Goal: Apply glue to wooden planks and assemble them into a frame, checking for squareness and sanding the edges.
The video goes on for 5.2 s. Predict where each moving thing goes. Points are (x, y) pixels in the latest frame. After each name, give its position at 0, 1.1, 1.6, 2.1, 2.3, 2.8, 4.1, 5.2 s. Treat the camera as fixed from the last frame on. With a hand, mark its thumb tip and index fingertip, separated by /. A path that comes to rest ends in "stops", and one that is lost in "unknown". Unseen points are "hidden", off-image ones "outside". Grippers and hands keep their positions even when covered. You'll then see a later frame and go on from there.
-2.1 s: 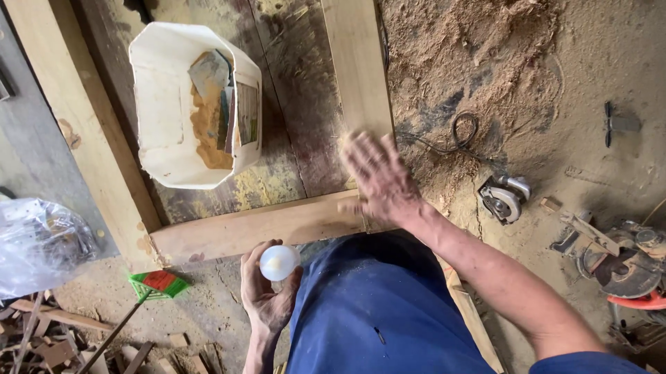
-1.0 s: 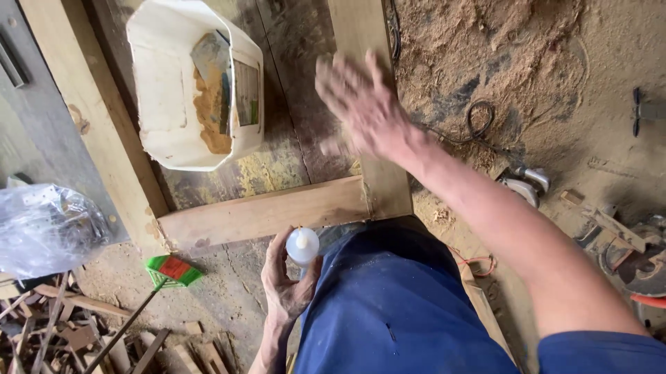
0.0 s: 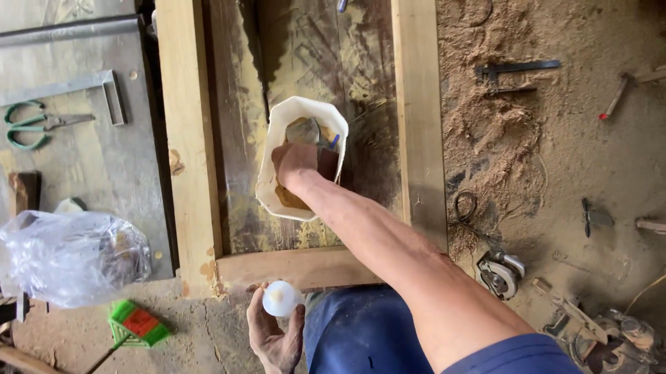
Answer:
small white glue squeeze bottle: (280, 298) (320, 293) (315, 295) (341, 278) (358, 255) (378, 209) (381, 228) (382, 250)
left hand: (299, 307)/(262, 290) (338, 306)/(307, 278) (332, 307)/(303, 279) (352, 289)/(333, 257) (367, 269)/(349, 234) (384, 221)/(375, 190) (388, 238)/(379, 208) (389, 262)/(381, 229)
right hand: (302, 160)/(302, 173) (384, 216)/(411, 166) (396, 216)/(415, 163) (396, 210)/(410, 159) (404, 206)/(426, 162) (430, 193)/(445, 171) stops

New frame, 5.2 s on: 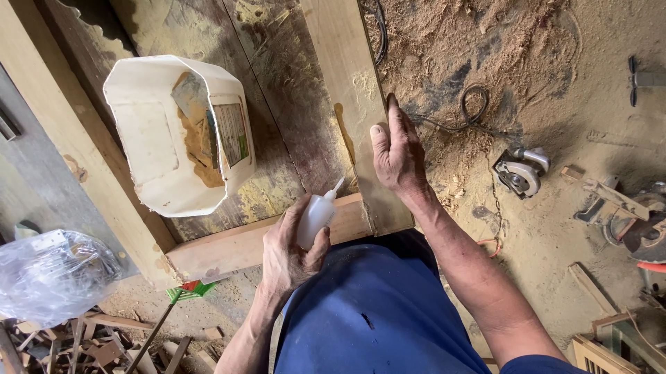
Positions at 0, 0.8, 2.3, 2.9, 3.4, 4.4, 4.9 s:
small white glue squeeze bottle: (315, 220) (319, 237) (325, 265) (327, 273) (325, 266) (322, 252) (313, 252)
left hand: (326, 231)/(311, 196) (327, 250)/(315, 216) (329, 279)/(321, 241) (330, 287)/(328, 251) (332, 279)/(326, 245) (327, 263)/(320, 229) (321, 267)/(311, 228)

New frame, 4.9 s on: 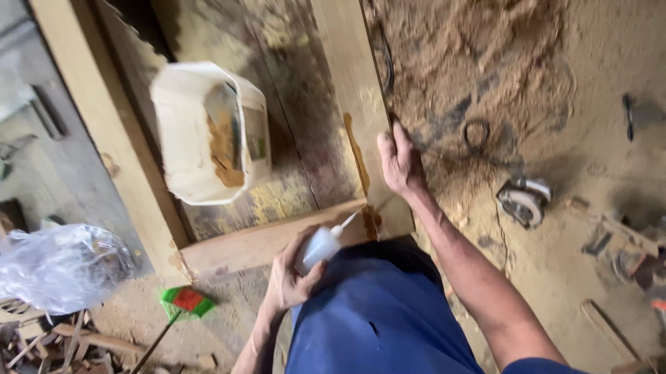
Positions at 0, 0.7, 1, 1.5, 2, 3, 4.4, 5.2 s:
small white glue squeeze bottle: (319, 247) (336, 228) (378, 250) (381, 179) (359, 166) (369, 118) (370, 84) (361, 68)
left hand: (326, 262)/(318, 226) (352, 245)/(327, 211) (401, 264)/(358, 235) (402, 182)/(355, 168) (378, 148)/(333, 161) (382, 90)/(337, 114) (381, 63)/(336, 77) (366, 45)/(327, 58)
right hand: (384, 136)/(384, 116) (370, 176)/(345, 118) (382, 150)/(347, 107) (369, 119)/(318, 86) (358, 95)/(294, 73) outside/(294, 9) (325, 11)/(316, 11) outside

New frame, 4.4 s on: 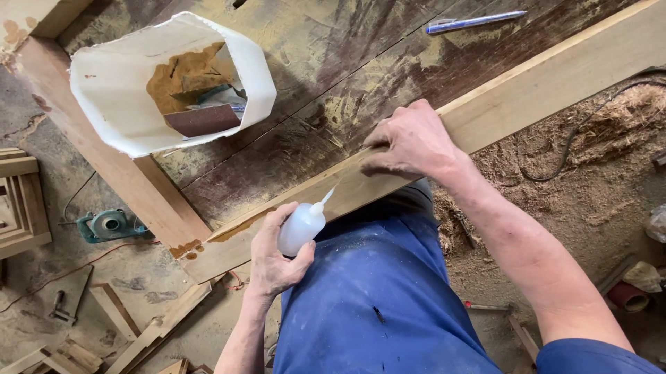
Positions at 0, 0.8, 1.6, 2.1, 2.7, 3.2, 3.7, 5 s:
small white glue squeeze bottle: (302, 228) (313, 216) (284, 209) (385, 82) outside stops
white plastic tub of sawdust: (172, 84) (172, 84) (172, 84) (172, 84) (172, 84) (208, 91) (328, 72) (385, 21)
left hand: (314, 242)/(294, 203) (326, 227)/(310, 190) (305, 224)/(283, 187) (413, 99)/(399, 41) outside (270, 90)/(241, 126) (375, 71)/(374, 96) (278, 85)/(270, 97)
right hand: (360, 166)/(364, 151) (379, 178)/(378, 123) (358, 183)/(378, 106) (556, 70)/(647, 4) outside outside outside outside

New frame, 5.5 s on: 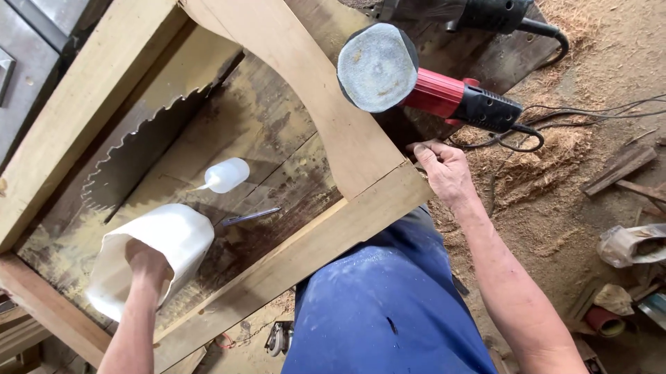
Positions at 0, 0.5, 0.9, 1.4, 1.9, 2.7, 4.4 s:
metal try square: (4, 73) (4, 73) (4, 73) (4, 73) (4, 73) (4, 73) outside
left hand: (148, 258)/(145, 265) (120, 272)/(116, 274) (351, 204)/(352, 206) (314, 212)/(315, 202) (301, 239)/(300, 229) (20, 226)/(12, 211) outside
right hand: (414, 145)/(407, 148) (422, 146)/(411, 148) (419, 152)/(403, 148) (338, 225)/(345, 178) (359, 225)/(377, 171) (338, 216)/(361, 151) unknown

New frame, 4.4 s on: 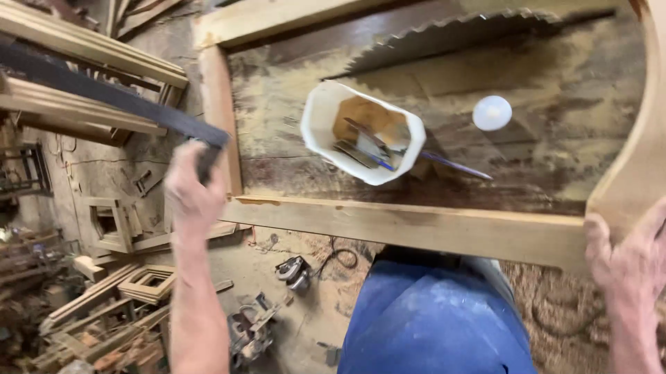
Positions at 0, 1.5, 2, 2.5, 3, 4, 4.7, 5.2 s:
metal try square: (125, 101) (225, 140) (220, 138) (259, 109) (276, 104) stops
left hand: (213, 165)/(209, 146) (214, 218)/(212, 204) (208, 212)/(207, 199) (204, 206)/(202, 191) (248, 194)/(246, 197) (344, 138)/(344, 137) (330, 115)/(316, 111) (593, 241)/(598, 230)

